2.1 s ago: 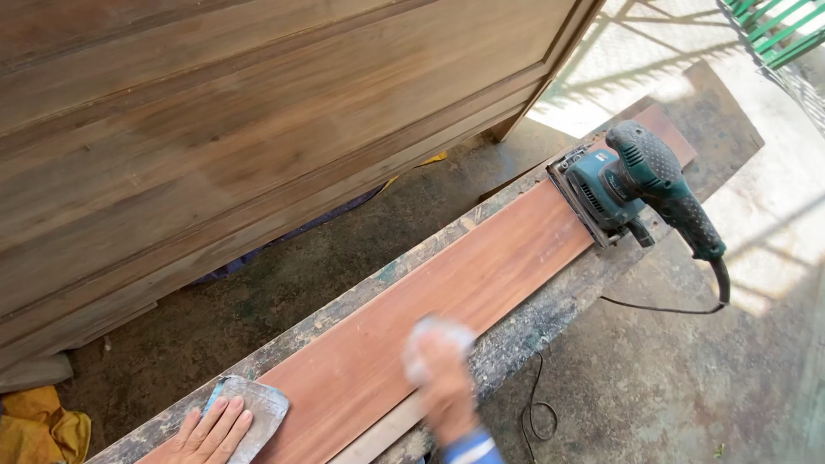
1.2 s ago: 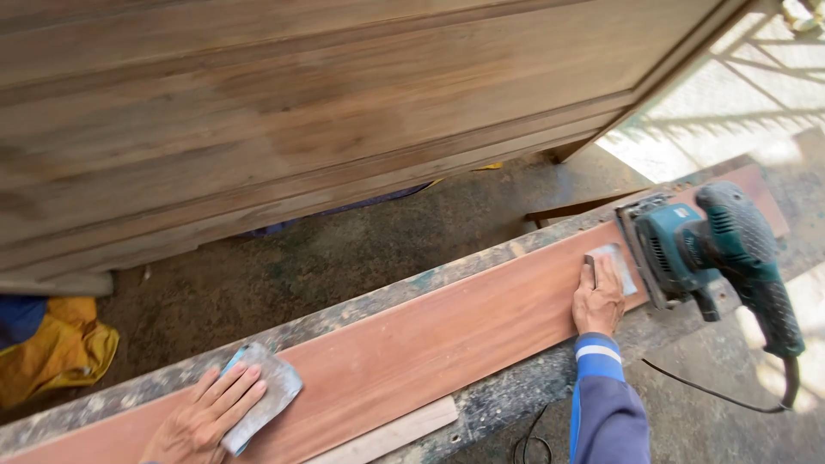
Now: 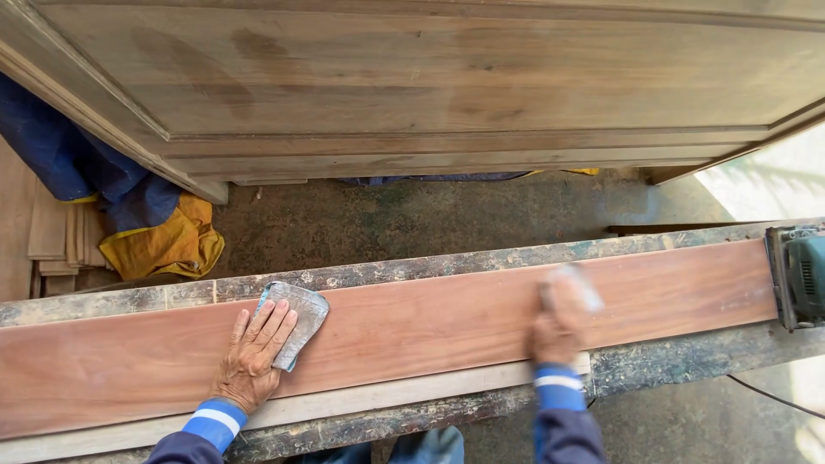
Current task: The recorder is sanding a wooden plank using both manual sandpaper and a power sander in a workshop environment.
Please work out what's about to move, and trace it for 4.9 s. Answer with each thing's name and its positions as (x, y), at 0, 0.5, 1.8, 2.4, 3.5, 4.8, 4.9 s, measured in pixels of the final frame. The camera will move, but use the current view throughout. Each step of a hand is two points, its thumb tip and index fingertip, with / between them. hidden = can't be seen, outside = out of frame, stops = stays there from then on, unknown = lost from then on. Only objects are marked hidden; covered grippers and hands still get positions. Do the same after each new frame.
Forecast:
folded gray sandpaper with blue edge: (291, 322) (292, 323) (580, 318) (425, 325) (424, 323) (484, 357) (516, 354)
small folded whitish sandpaper: (571, 291) (522, 299) (653, 331) (552, 359) (554, 348) (639, 331) (640, 330)
left hand: (285, 349)/(294, 313) (286, 348)/(294, 312) (557, 332)/(583, 312) (414, 354)/(433, 317) (415, 361)/(430, 315) (463, 372)/(492, 352) (496, 364)/(518, 345)
right hand: (551, 298)/(548, 279) (495, 306)/(501, 288) (623, 328)/(634, 313) (538, 370)/(533, 348) (528, 345)/(529, 330) (611, 328)/(619, 315) (611, 328)/(620, 316)

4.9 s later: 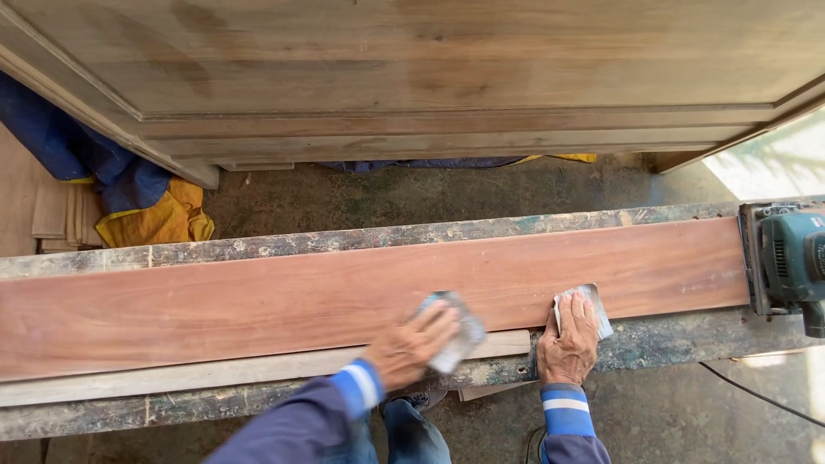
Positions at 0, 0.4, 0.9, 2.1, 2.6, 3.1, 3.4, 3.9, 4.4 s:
folded gray sandpaper with blue edge: (450, 331) (429, 334) (320, 259) (318, 297) (314, 298) (310, 299) (314, 297) (327, 301) (326, 301)
small folded whitish sandpaper: (583, 311) (581, 310) (558, 311) (506, 295) (665, 271) (715, 251) (517, 242) (588, 240) (613, 293)
left hand: (429, 341)/(451, 322) (417, 341)/(437, 326) (335, 289)/(335, 261) (320, 308)/(322, 289) unknown
right hand: (554, 308)/(564, 296) (553, 308)/(563, 295) (520, 313)/(526, 299) (473, 313)/(501, 281) (627, 261)/(629, 258) (667, 252)/(664, 231) (506, 262)/(495, 232) (564, 255)/(574, 223) (584, 283)/(596, 266)

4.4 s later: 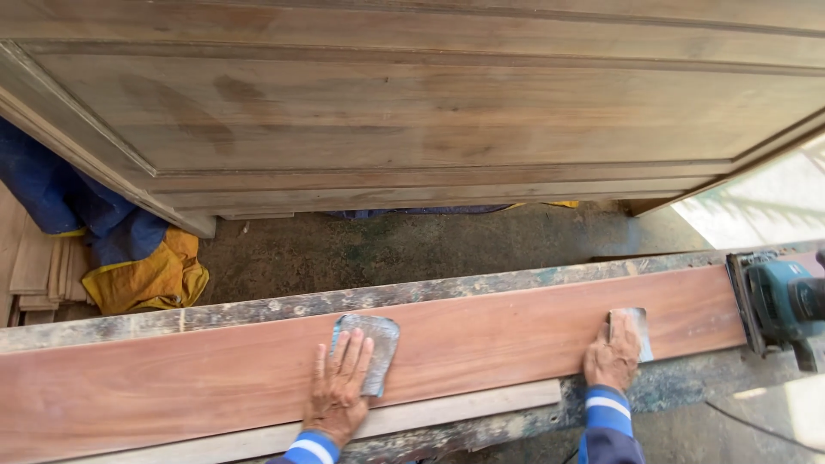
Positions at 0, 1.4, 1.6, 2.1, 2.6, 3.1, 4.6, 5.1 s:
folded gray sandpaper with blue edge: (363, 353) (299, 340) (297, 340) (293, 342) (291, 343) (291, 345) (285, 337) (285, 339)
small folded whitish sandpaper: (630, 334) (529, 336) (405, 335) (443, 330) (458, 324) (574, 299) (591, 358) (572, 379)
left hand: (364, 375)/(367, 342) (289, 377)/(303, 325) (293, 372)/(300, 329) (283, 378)/(296, 329) (288, 372)/(295, 332) (290, 373)/(295, 334) (291, 363)/(291, 331) (288, 364)/(292, 333)
right hand: (602, 325)/(611, 308) (449, 332)/(459, 308) (397, 355)/(392, 317) (439, 338)/(441, 312) (439, 336)/(445, 308) (525, 306)/(539, 283) (559, 355)/(566, 340) (554, 375)/(564, 361)

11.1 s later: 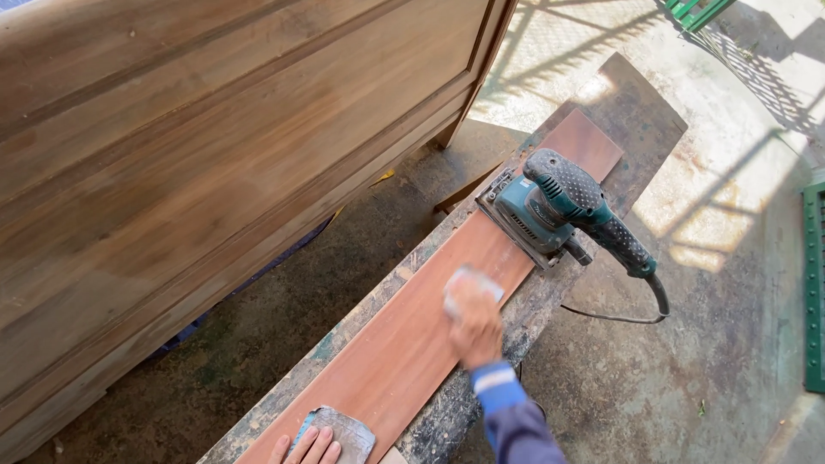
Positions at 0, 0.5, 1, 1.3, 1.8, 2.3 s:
folded gray sandpaper with blue edge: hidden hidden hidden (378, 416) (431, 372) (438, 336)
small folded whitish sandpaper: (473, 293) (452, 354) (460, 357) (525, 275) stops
right hand: (448, 304)/(453, 291) (439, 362)/(423, 353) (445, 370)/(437, 348) (502, 284)/(504, 268) (502, 279)/(505, 262) (505, 277)/(507, 262)

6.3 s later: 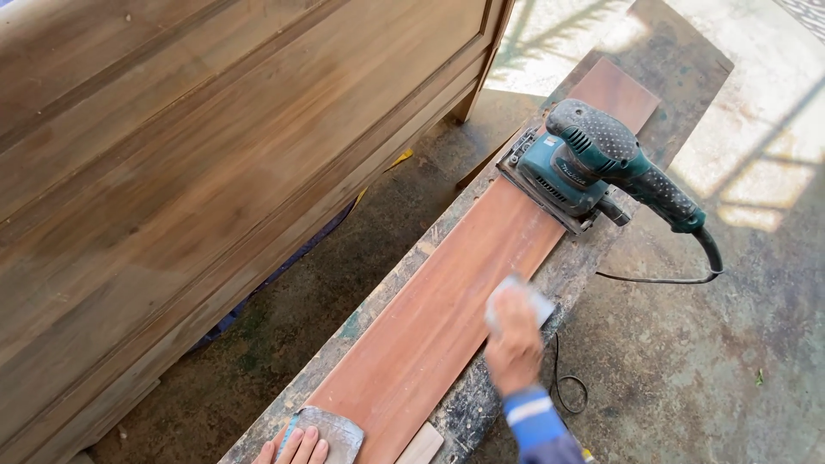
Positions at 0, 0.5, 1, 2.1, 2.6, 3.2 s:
folded gray sandpaper with blue edge: hidden hidden (372, 416) outside outside outside
small folded whitish sandpaper: (520, 305) (529, 282) (548, 278) (402, 407) outside (372, 432)
right hand: (501, 322)/(501, 296) (508, 303)/(505, 279) (533, 294)/(528, 274) (394, 428)/(380, 402) outside (358, 457)/(345, 436)

